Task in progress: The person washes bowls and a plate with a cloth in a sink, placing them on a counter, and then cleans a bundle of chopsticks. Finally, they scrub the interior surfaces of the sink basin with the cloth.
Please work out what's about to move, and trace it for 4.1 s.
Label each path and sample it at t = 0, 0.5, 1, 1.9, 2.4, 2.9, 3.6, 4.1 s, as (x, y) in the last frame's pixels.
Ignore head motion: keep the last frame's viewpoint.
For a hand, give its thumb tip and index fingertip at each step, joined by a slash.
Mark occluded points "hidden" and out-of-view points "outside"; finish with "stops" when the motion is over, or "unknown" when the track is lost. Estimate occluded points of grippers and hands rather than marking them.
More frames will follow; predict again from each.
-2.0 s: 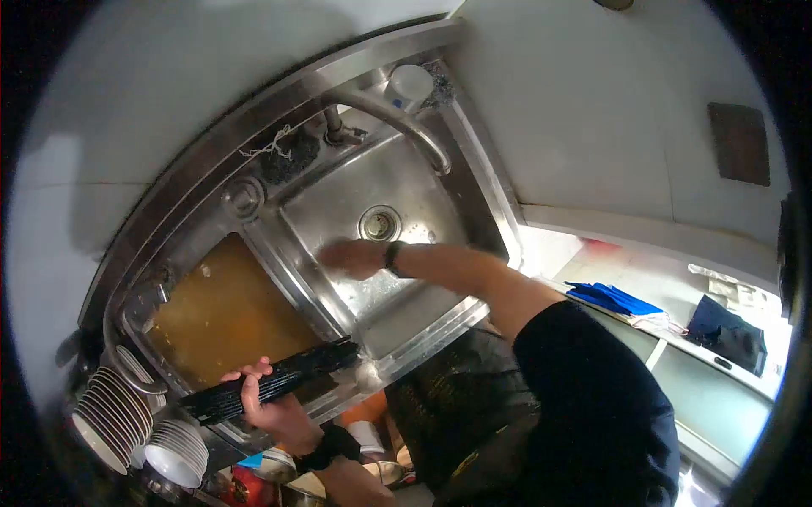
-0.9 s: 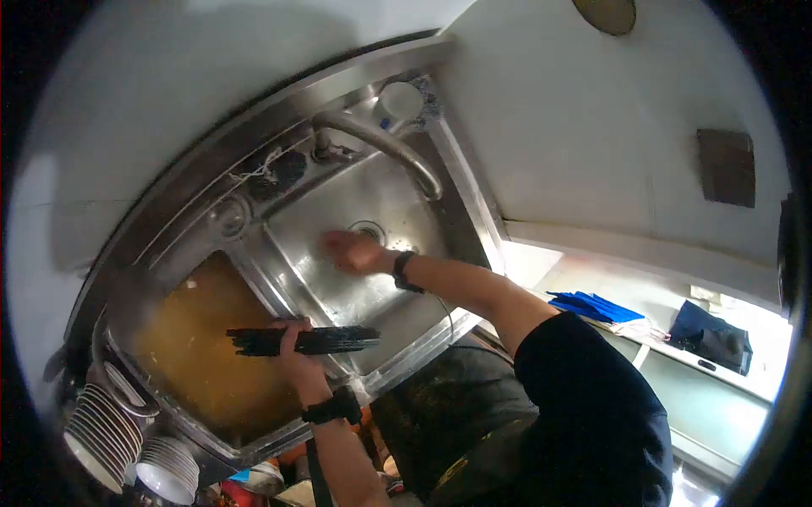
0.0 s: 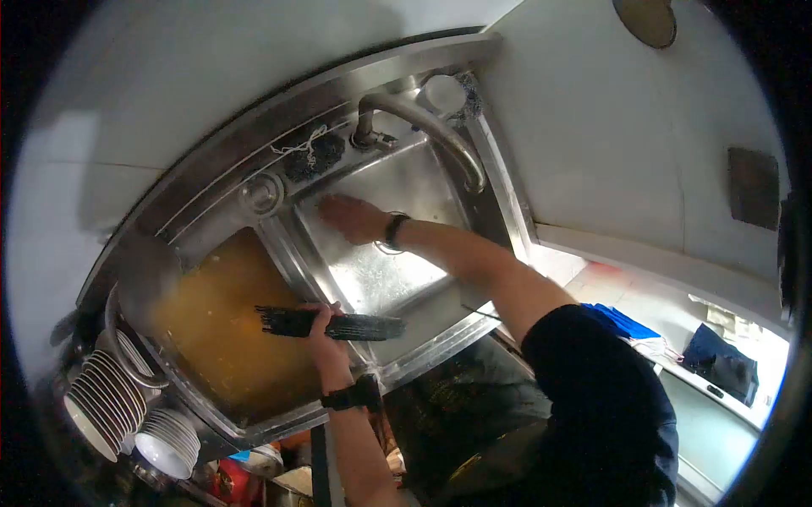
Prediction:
bundle of black chopsticks: (330, 324) (329, 328) (334, 327) (339, 332) (340, 334) (337, 333) (291, 337) (325, 336)
small grey cloth: (374, 380) (374, 380) (374, 380) (374, 380) (374, 380) (374, 380) (348, 374) (440, 188)
left hand: (326, 310)/(318, 307) (326, 316)/(313, 311) (322, 313)/(311, 310) (327, 326)/(317, 314) (324, 332)/(317, 316) (323, 331)/(317, 314) (281, 322)/(263, 310) (320, 325)/(311, 314)
right hand: (344, 237)/(330, 217) (338, 275)/(325, 261) (373, 280)/(363, 263) (371, 301)/(371, 303) (374, 275)/(371, 276) (358, 269)/(352, 272) (372, 392)/(357, 386) (454, 196)/(448, 187)

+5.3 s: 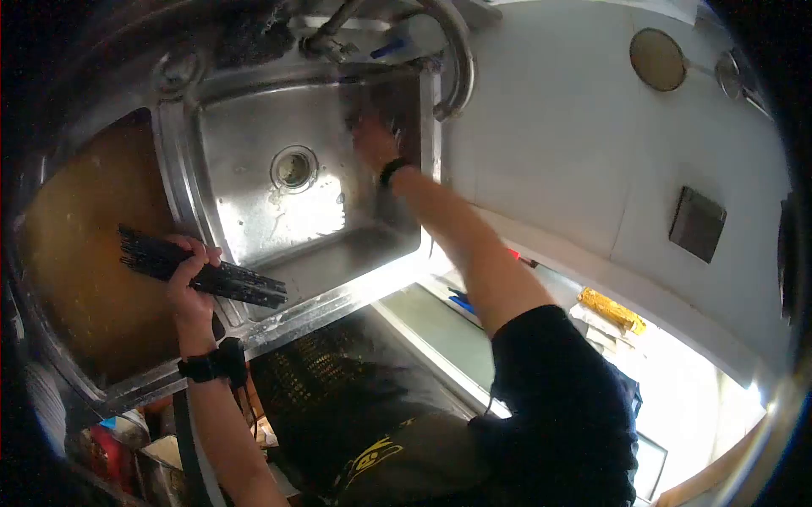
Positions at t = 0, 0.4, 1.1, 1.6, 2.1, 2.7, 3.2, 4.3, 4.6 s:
small grey cloth: (363, 125) (331, 154) (371, 136) (367, 124) (356, 102) (252, 104) (209, 145) (248, 259) (276, 190)
right hand: (364, 139)/(367, 126) (338, 171)/(335, 155) (360, 158)/(360, 138) (355, 146)/(358, 136) (337, 122)/(341, 108) (252, 114)/(250, 107) (215, 155)/(216, 151) (253, 276)/(250, 272) (291, 204)/(281, 204)

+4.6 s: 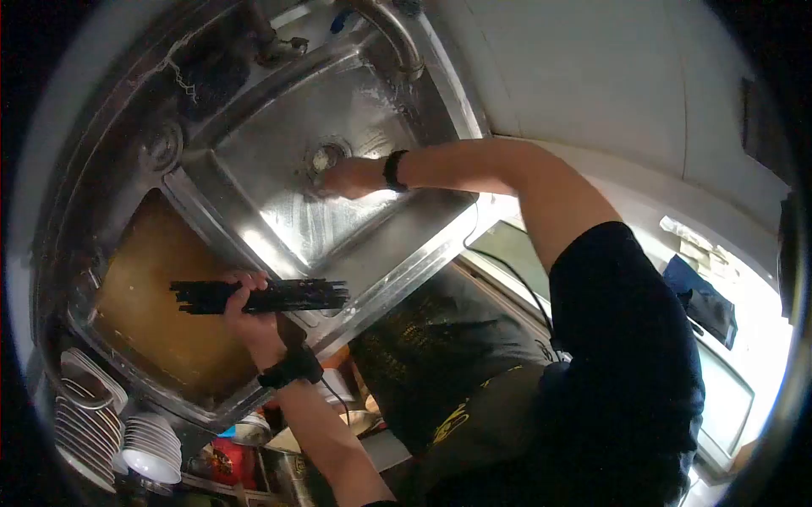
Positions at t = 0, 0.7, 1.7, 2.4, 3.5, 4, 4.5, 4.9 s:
small grey cloth: (313, 189) (373, 203) (259, 125) (304, 158) (277, 232) (256, 190) (284, 99) (307, 137)
right hand: (331, 197)/(323, 201) (386, 212)/(393, 211) (269, 127)/(261, 126) (321, 151)/(303, 160) (298, 240)/(288, 227) (269, 199)/(259, 188) (280, 120)/(280, 115) (319, 148)/(314, 144)

